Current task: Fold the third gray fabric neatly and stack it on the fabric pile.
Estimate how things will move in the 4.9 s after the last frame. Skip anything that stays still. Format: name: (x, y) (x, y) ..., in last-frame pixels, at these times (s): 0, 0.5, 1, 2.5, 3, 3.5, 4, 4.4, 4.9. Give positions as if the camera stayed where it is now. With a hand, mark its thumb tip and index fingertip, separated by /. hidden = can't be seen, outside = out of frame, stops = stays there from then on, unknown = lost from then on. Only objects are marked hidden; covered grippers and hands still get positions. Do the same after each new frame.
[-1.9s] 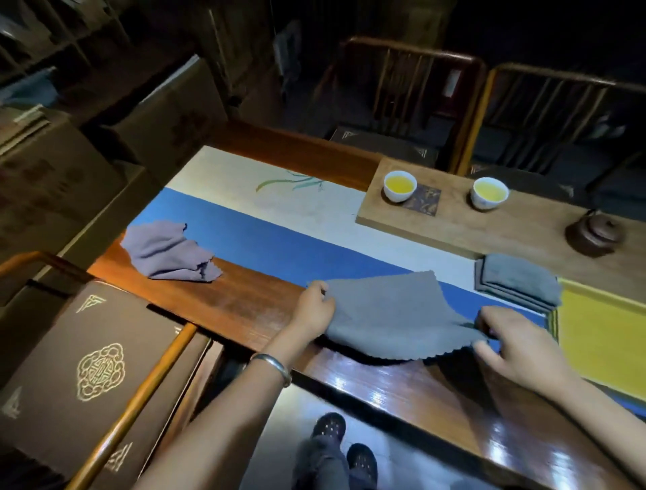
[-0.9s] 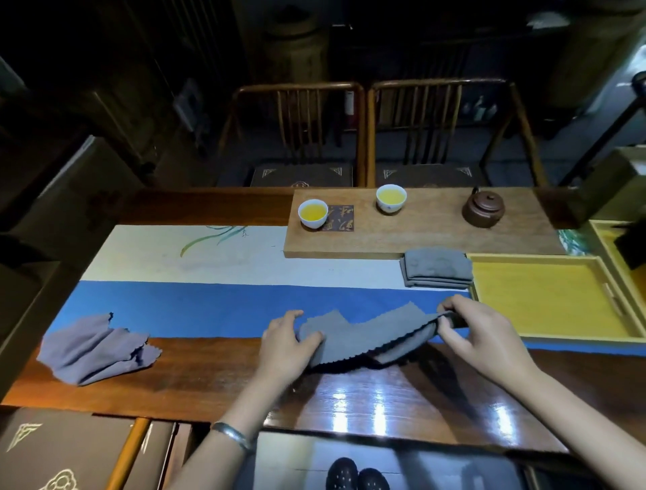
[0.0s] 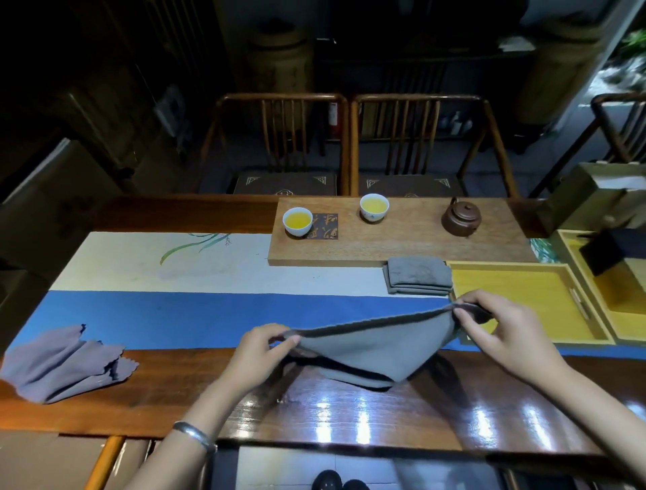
gray cloth: (378, 347) (374, 268) (355, 343) (353, 354) (351, 351) (353, 354) (348, 386) (347, 376) (349, 378)
left hand: (297, 337)/(298, 346) (283, 238)/(290, 253) (268, 338)/(277, 349) (292, 317)/(291, 330) (281, 363)/(278, 361) (282, 379)/(290, 368) (279, 391)/(282, 392) (281, 362)/(284, 366) (286, 364)/(284, 365)
right hand: (460, 317)/(456, 313) (467, 238)/(466, 235) (437, 369)/(443, 376) (411, 328)/(422, 342) (412, 383)/(419, 373) (420, 401)/(415, 389) (421, 413)/(417, 414) (414, 372)/(417, 374) (414, 377)/(418, 382)

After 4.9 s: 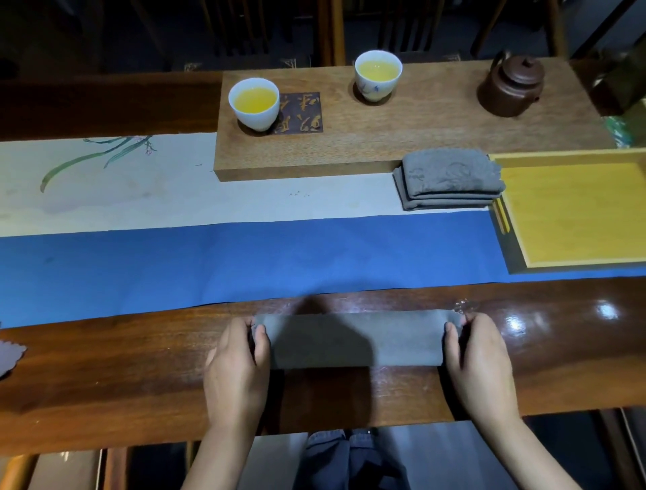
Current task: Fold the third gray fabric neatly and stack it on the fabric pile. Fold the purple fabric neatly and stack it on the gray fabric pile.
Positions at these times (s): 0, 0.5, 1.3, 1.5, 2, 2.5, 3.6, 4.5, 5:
gray cloth: (356, 339) (355, 339) (370, 331) (409, 308) (439, 348) (430, 342) (489, 122) (487, 130) (487, 130)
left hand: (259, 329)/(257, 331) (236, 352)/(235, 369) (353, 338)/(325, 298) (407, 358)/(407, 322) (402, 348)/(393, 336) (407, 339)/(395, 324) (430, 141)/(415, 163) (345, 198)/(331, 199) outside
right hand: (451, 328)/(458, 335) (480, 351)/(477, 336) (391, 339)/(371, 344) (440, 317)/(395, 336) (465, 347)/(472, 368) (452, 335)/(469, 347) (504, 150)/(525, 162) (457, 167)/(483, 139) (33, 335)/(34, 290)

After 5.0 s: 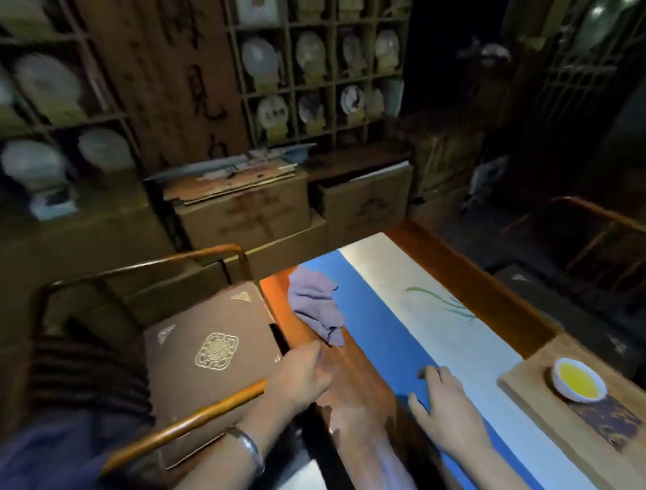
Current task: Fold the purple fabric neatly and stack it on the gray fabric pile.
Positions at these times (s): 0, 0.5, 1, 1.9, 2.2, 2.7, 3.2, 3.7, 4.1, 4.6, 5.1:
purple cloth: (316, 303) (316, 303) (323, 307) (326, 318) (356, 303) (532, 380) outside outside outside outside outside
left hand: (330, 372)/(321, 357) (283, 336)/(275, 328) (299, 282)/(296, 280) (315, 266)/(315, 271) (330, 240)/(319, 252) (485, 266)/(488, 262) (643, 408)/(635, 413) outside outside outside outside
right hand: (407, 387)/(416, 369) (326, 328)/(332, 321) (328, 307)/(337, 307) (332, 305)/(337, 308) (369, 302)/(371, 304) (607, 450)/(622, 465) outside outside outside outside outside

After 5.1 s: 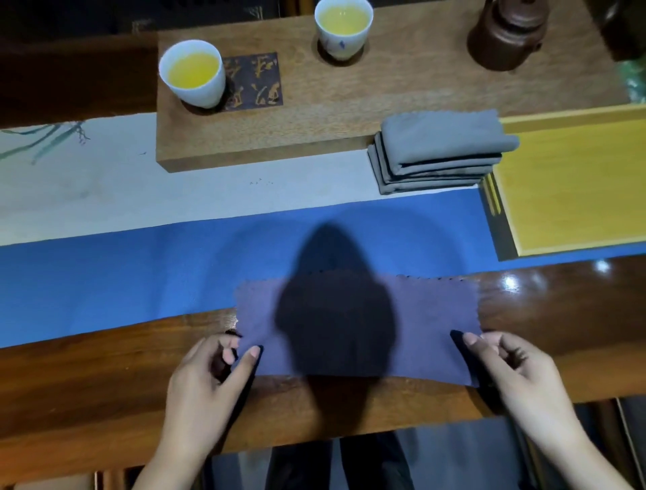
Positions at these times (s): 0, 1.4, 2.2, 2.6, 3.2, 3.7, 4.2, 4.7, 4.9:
purple cloth: (355, 328) (354, 351) (351, 349) (349, 350) (354, 352) (351, 340) (352, 335) stops
left hand: (258, 353)/(241, 361) (252, 368)/(226, 366) (239, 313)/(234, 317) (239, 371)/(236, 349) (239, 407)/(242, 393) (232, 334)/(235, 335) (228, 331)/(220, 330) (247, 357)/(223, 366) (251, 350)/(227, 339)
right hand: (466, 339)/(468, 354) (467, 346)/(495, 378) (461, 301)/(466, 300) (465, 327)/(477, 318) (481, 393)/(474, 384) (471, 318)/(470, 317) (467, 307)/(474, 296) (372, 357)/(365, 342) (358, 347)/(352, 329)

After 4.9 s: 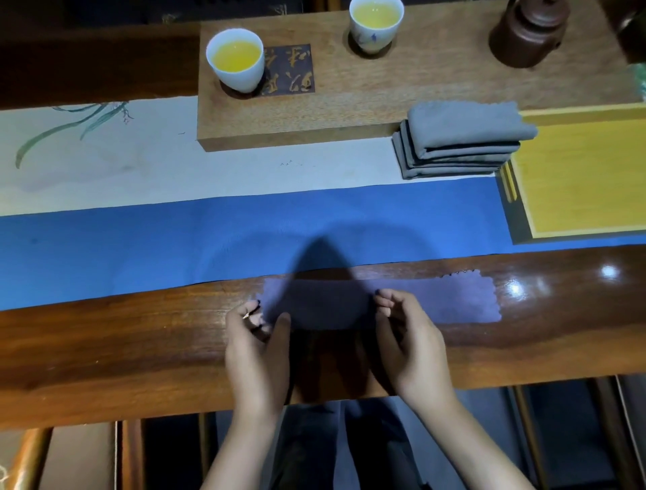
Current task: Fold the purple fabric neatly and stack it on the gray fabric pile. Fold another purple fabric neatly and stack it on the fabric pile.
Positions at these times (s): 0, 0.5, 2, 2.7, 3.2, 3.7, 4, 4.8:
purple cloth: (371, 301) (433, 292) (472, 295) (505, 89) (463, 128) (474, 113) stops
left hand: (281, 314)/(260, 302) (429, 320)/(422, 273) (463, 294)/(473, 289) (444, 73)/(439, 97) (420, 123)/(404, 136) (403, 133)/(376, 126) (236, 196)/(209, 189) outside
right hand: (382, 314)/(376, 297) (457, 265)/(401, 281) (519, 309)/(459, 328) (568, 72)/(555, 100) (505, 123)/(511, 137) (533, 112)/(557, 103) (382, 168)/(388, 147) unknown

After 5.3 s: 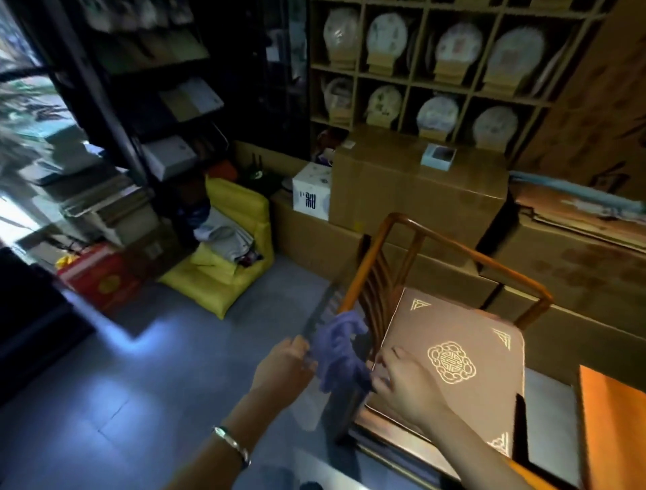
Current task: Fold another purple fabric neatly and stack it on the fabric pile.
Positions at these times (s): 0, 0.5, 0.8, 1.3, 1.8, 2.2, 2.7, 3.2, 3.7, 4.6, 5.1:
violet-purple cloth: (338, 350) (340, 353) (342, 360) (363, 346) (594, 464) outside outside outside outside outside hidden
left hand: (314, 358)/(305, 349) (327, 329)/(316, 320) (327, 337)/(320, 339) (342, 332)/(335, 331) (525, 391)/(521, 391) outside outside outside outside outside outside
right hand: (372, 374)/(375, 362) (349, 315)/(346, 302) (349, 323)/(342, 312) (406, 328)/(412, 320) outside unknown

